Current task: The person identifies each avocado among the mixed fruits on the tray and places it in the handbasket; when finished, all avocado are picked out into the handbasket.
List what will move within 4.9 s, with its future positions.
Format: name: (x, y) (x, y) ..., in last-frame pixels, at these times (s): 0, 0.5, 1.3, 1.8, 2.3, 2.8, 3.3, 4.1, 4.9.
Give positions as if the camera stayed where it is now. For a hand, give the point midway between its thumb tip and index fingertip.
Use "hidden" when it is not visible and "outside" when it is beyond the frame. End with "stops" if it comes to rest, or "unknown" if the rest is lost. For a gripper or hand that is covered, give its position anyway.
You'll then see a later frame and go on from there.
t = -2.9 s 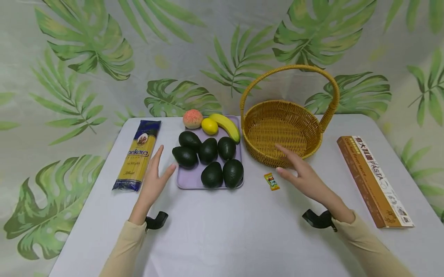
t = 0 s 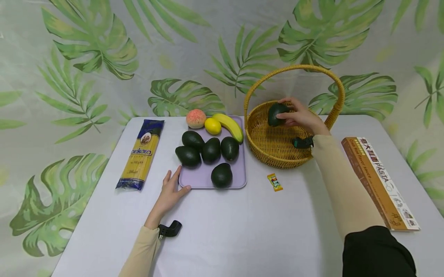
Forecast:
dark green avocado: (278, 115) (276, 118) (268, 123) stops
dark green avocado: (222, 175) (222, 175) (222, 175) (222, 175) (222, 175) (221, 177) (233, 168) (295, 120) (291, 122)
right hand: (280, 109) (275, 112) (280, 115) (252, 152) (228, 169) (218, 175) (232, 166) (296, 115) (293, 114)

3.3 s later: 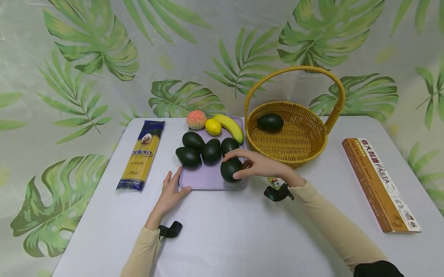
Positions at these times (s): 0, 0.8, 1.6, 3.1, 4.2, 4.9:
dark green avocado: (232, 169) (295, 121) (291, 123) stops
dark green avocado: (230, 147) (230, 147) (230, 147) (230, 147) (230, 152) (280, 129)
right hand: (232, 167) (296, 116) (294, 115) (234, 144) (227, 147) (280, 123)

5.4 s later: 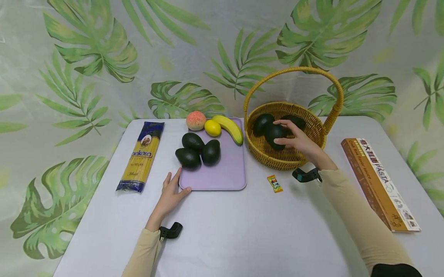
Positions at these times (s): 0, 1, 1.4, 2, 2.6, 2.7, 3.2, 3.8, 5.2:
dark green avocado: (276, 137) (260, 140) stops
dark green avocado: (211, 152) (211, 152) (211, 152) (211, 153) (213, 154) (216, 152) (253, 141) (291, 143) (279, 150)
right hand: (277, 131) (268, 132) (245, 142) (214, 149) (211, 148) (214, 147) (253, 137) (291, 138) (268, 136)

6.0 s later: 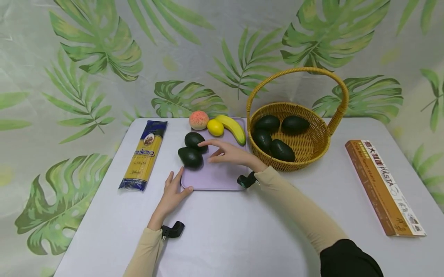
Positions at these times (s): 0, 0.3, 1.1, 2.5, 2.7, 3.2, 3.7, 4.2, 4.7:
dark green avocado: (191, 158) (191, 157) (195, 158) (301, 132) (296, 132) (280, 133) stops
right hand: (207, 153) (195, 156) (194, 160) (300, 128) (293, 129) (289, 135) (272, 129) (224, 140) (201, 139)

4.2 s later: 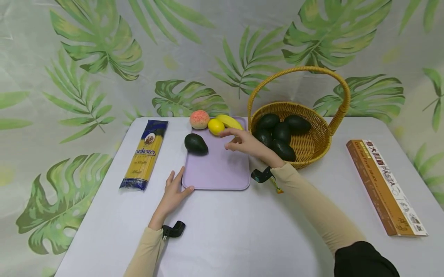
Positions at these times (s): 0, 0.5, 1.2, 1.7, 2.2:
dark green avocado: (196, 144) (196, 144) (197, 147) (225, 139) (297, 134)
right hand: (225, 140) (202, 138) (193, 147) (224, 136) (293, 128)

